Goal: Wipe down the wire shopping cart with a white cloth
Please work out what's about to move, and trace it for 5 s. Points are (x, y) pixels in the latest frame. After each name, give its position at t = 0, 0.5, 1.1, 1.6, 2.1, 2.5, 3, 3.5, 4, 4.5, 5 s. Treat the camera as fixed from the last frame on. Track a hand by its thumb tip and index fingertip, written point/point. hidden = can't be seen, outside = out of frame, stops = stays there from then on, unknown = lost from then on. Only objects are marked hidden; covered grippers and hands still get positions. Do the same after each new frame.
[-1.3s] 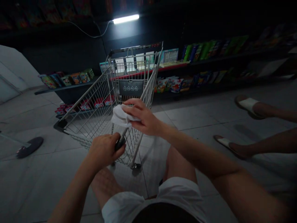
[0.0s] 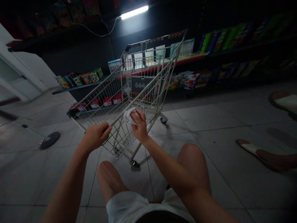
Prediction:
wire shopping cart: (130, 102) (126, 104) (127, 102) (125, 98) (125, 100) (124, 101) (125, 103) (123, 102) (121, 105) (121, 106) (117, 107)
white cloth: (130, 116) (131, 134) (133, 126) (132, 106) (138, 114) (130, 132) (131, 108) (132, 104) (138, 96) (133, 119) (133, 115)
left hand: (111, 129)/(105, 134) (107, 130)/(100, 134) (114, 119)/(111, 122) (125, 109)/(121, 113) (116, 113)/(111, 117) (109, 118)/(104, 123) (111, 115)/(107, 118) (119, 109)/(114, 114) (115, 114)/(114, 116) (110, 116)/(105, 122) (124, 108)/(119, 113)
right hand: (132, 124)/(128, 116) (133, 139)/(129, 132) (133, 128)/(130, 121) (133, 116)/(131, 107) (136, 121)/(136, 113) (130, 135)/(128, 129) (131, 114)/(129, 104) (134, 112)/(130, 101) (142, 102)/(138, 91) (134, 126)/(131, 116) (135, 121)/(131, 112)

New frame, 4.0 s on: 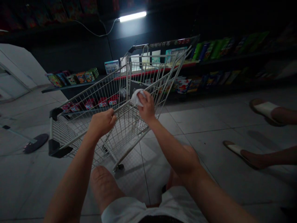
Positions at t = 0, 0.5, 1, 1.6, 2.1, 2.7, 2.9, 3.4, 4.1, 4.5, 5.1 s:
wire shopping cart: (120, 105) (120, 107) (116, 107) (117, 107) (115, 109) (113, 112) (112, 112) (115, 110) (115, 110) (113, 111) (113, 112)
white cloth: (137, 97) (131, 120) (131, 116) (158, 115) (150, 117) (146, 123) (165, 99) (125, 123) (139, 130) (134, 140) (147, 123)
left hand: (114, 115)/(112, 117) (108, 117)/(102, 123) (124, 109)/(118, 114) (123, 110)/(120, 113) (123, 110)/(119, 112) (124, 111)/(119, 114) (124, 112)/(119, 115) (128, 111)/(120, 117) (130, 115)/(120, 117) (130, 115)/(119, 117) (126, 114)/(119, 117)
right hand: (141, 103)/(137, 92) (131, 127)/(129, 118) (134, 123)/(129, 114) (155, 120)/(159, 111) (151, 123)/(153, 112) (146, 128)/(145, 116) (164, 108)/(165, 95) (128, 128)/(125, 118) (140, 135)/(135, 129) (139, 146)/(132, 140) (148, 126)/(147, 117)

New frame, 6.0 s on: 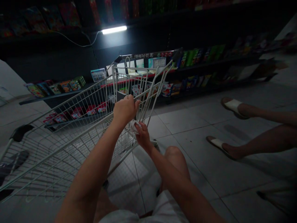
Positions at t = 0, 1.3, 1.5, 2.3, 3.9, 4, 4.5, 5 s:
wire shopping cart: (93, 123) (84, 131) (83, 133) (83, 133) (81, 136) (79, 137) (75, 143) (65, 145)
white cloth: (135, 126) (147, 101) (140, 118) (153, 83) hidden (145, 114) (136, 106) (166, 72)
left hand: (140, 100)/(131, 100) (121, 117)/(110, 117) (124, 112)/(113, 112) (129, 105)/(126, 106) (127, 109)/(125, 109) (128, 109)/(125, 109) (126, 110)/(123, 110) (120, 121)/(115, 123)
right hand: (137, 131)/(134, 122) (146, 108)/(144, 98) (143, 121)/(139, 111) (148, 92)/(146, 78) unknown

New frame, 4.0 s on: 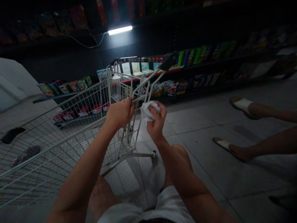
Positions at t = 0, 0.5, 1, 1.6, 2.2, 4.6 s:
wire shopping cart: (88, 130) (85, 135) (77, 135) (67, 141) (63, 140) hidden
white cloth: (149, 111) (141, 103) (170, 69) (185, 77) (172, 63) (126, 80)
left hand: (133, 105)/(130, 105) (131, 106)/(128, 107) (126, 116)/(121, 118) (107, 131)/(104, 133) (91, 121)/(91, 117) unknown
right hand: (148, 119)/(145, 108) (144, 110)/(134, 100) (171, 76)/(164, 63) (184, 84)/(177, 67) (172, 64)/(157, 52) (124, 91)/(120, 75)

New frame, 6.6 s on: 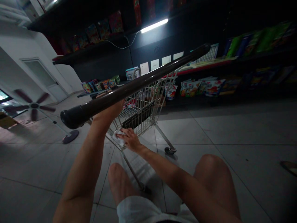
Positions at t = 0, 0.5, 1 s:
white cloth: (119, 138) (123, 141) (126, 129)
right hand: (123, 139)/(116, 136) (127, 140)/(120, 138) (129, 127)/(121, 125)

